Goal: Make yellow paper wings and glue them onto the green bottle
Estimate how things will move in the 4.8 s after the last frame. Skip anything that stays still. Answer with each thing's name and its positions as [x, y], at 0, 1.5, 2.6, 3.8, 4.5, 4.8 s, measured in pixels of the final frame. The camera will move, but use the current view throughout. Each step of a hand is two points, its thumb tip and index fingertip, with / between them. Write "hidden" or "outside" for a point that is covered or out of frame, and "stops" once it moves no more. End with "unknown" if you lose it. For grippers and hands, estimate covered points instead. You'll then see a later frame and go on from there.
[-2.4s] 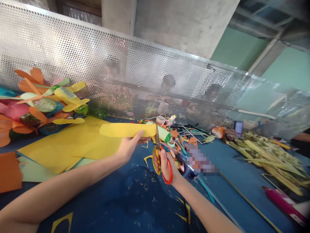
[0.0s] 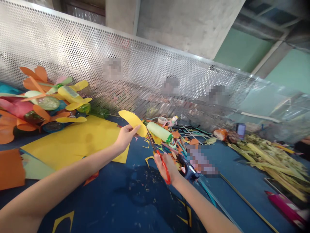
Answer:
yellow paper wing: [134, 121] [136, 123] [137, 126] [146, 142] [142, 147] [141, 147]
red and yellow scissors: [158, 159] [158, 159] [160, 156] [173, 160] stops
left hand: [141, 126]/[142, 128] [147, 134]/[145, 128] [146, 135]/[145, 129] [150, 147]/[151, 144] [144, 135]/[148, 133] [143, 138]/[145, 139]
right hand: [154, 153]/[160, 165] [153, 154]/[153, 169] [155, 149]/[158, 165] [154, 155]/[152, 153] [154, 158]/[145, 156] [147, 162]/[145, 161]

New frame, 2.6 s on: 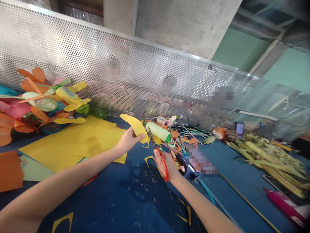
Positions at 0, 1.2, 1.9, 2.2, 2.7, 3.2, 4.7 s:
yellow paper wing: [136, 126] [145, 142] [141, 147] [140, 147] [149, 148] [150, 149] [152, 151]
red and yellow scissors: [159, 156] [160, 163] stops
left hand: [145, 135]/[143, 129] [148, 147]/[150, 144] [143, 135]/[147, 133] [142, 138]/[144, 139] [149, 148]/[151, 148] [150, 152]/[153, 152] [151, 155]/[153, 154]
right hand: [154, 149]/[158, 164] [153, 155]/[151, 153] [153, 158]/[144, 156] [146, 162]/[144, 161] [153, 152]/[155, 156] [154, 150]/[157, 154] [159, 147]/[159, 149]

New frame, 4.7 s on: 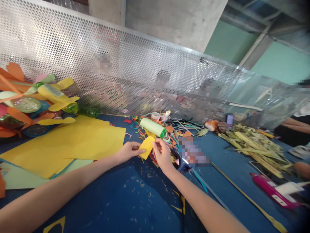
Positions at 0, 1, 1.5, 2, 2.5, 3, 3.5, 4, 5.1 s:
yellow paper wing: [147, 147] [149, 145] [149, 145] [148, 146] [148, 145] [147, 145] [147, 145] [150, 143] [147, 140]
left hand: [145, 151]/[147, 150] [145, 151]/[143, 152] [146, 151]/[144, 152] [146, 156]/[147, 154] [145, 157]/[146, 156] [146, 159]/[148, 151] [146, 158]/[147, 150] [145, 148]/[140, 148] [144, 147]/[140, 148]

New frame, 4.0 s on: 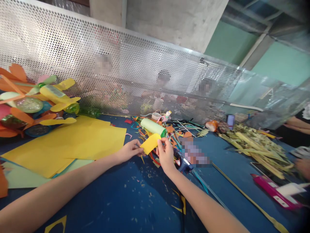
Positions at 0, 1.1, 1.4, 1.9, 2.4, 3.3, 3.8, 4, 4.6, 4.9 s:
yellow paper wing: [151, 143] [148, 140] [146, 138] [148, 139] [146, 137] [148, 136] [145, 138] [144, 138] [143, 139] [142, 146]
left hand: [146, 149]/[140, 148] [144, 147]/[141, 148] [142, 145]/[143, 146] [144, 150]/[144, 149] [144, 148]/[144, 148] [143, 146]/[143, 147] [141, 143]/[142, 144] [141, 143]/[141, 145] [140, 141]/[143, 140] [137, 138]/[139, 134]
right hand: [159, 141]/[159, 144] [158, 141]/[155, 140] [145, 150]/[145, 149] [146, 149]/[146, 150] [147, 148]/[146, 150] [149, 147]/[148, 149] [147, 149]/[149, 146] [148, 148]/[150, 146] [146, 149]/[145, 145] [150, 150]/[147, 149]

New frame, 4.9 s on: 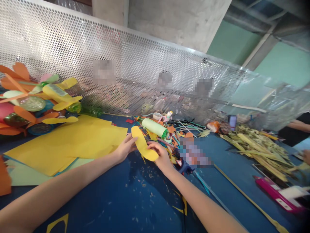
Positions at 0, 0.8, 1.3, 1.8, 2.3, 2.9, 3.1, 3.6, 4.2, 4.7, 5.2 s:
yellow paper wing: [143, 146] [143, 139] [144, 138] [146, 139] [147, 140] [149, 138] [148, 137] [146, 138] [144, 138] [143, 146] [138, 143]
left hand: [138, 138]/[140, 134] [140, 138]/[145, 142] [146, 149]/[148, 144] [146, 151]/[148, 146] [145, 151]/[147, 147] [145, 149]/[145, 146] [145, 148]/[145, 146] [143, 143]/[144, 145] [143, 145]/[144, 144] [141, 141]/[143, 139] [144, 147]/[144, 142]

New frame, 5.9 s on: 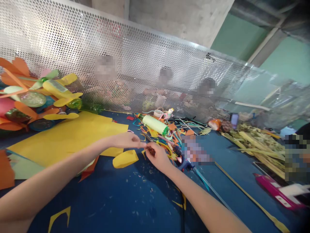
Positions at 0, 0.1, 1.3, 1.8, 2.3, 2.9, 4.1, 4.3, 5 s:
yellow paper wing: [125, 159] [125, 160] [137, 149] [136, 152] [137, 153] [140, 150] [144, 141] [145, 141] [136, 138]
left hand: [143, 145]/[140, 148] [141, 156]/[138, 152] [145, 142]/[145, 141] [146, 143]/[146, 143] [145, 139]/[145, 142] [145, 141]/[144, 143] [144, 136]/[141, 138] [145, 140]/[144, 132] [137, 141]/[143, 128]
right hand: [147, 150]/[144, 149] [147, 150]/[143, 150] [148, 147]/[148, 148] [148, 147]/[148, 148] [148, 145]/[147, 147] [150, 144]/[150, 144] [155, 140]/[155, 142] [157, 138]/[157, 139] [157, 150]/[161, 149]

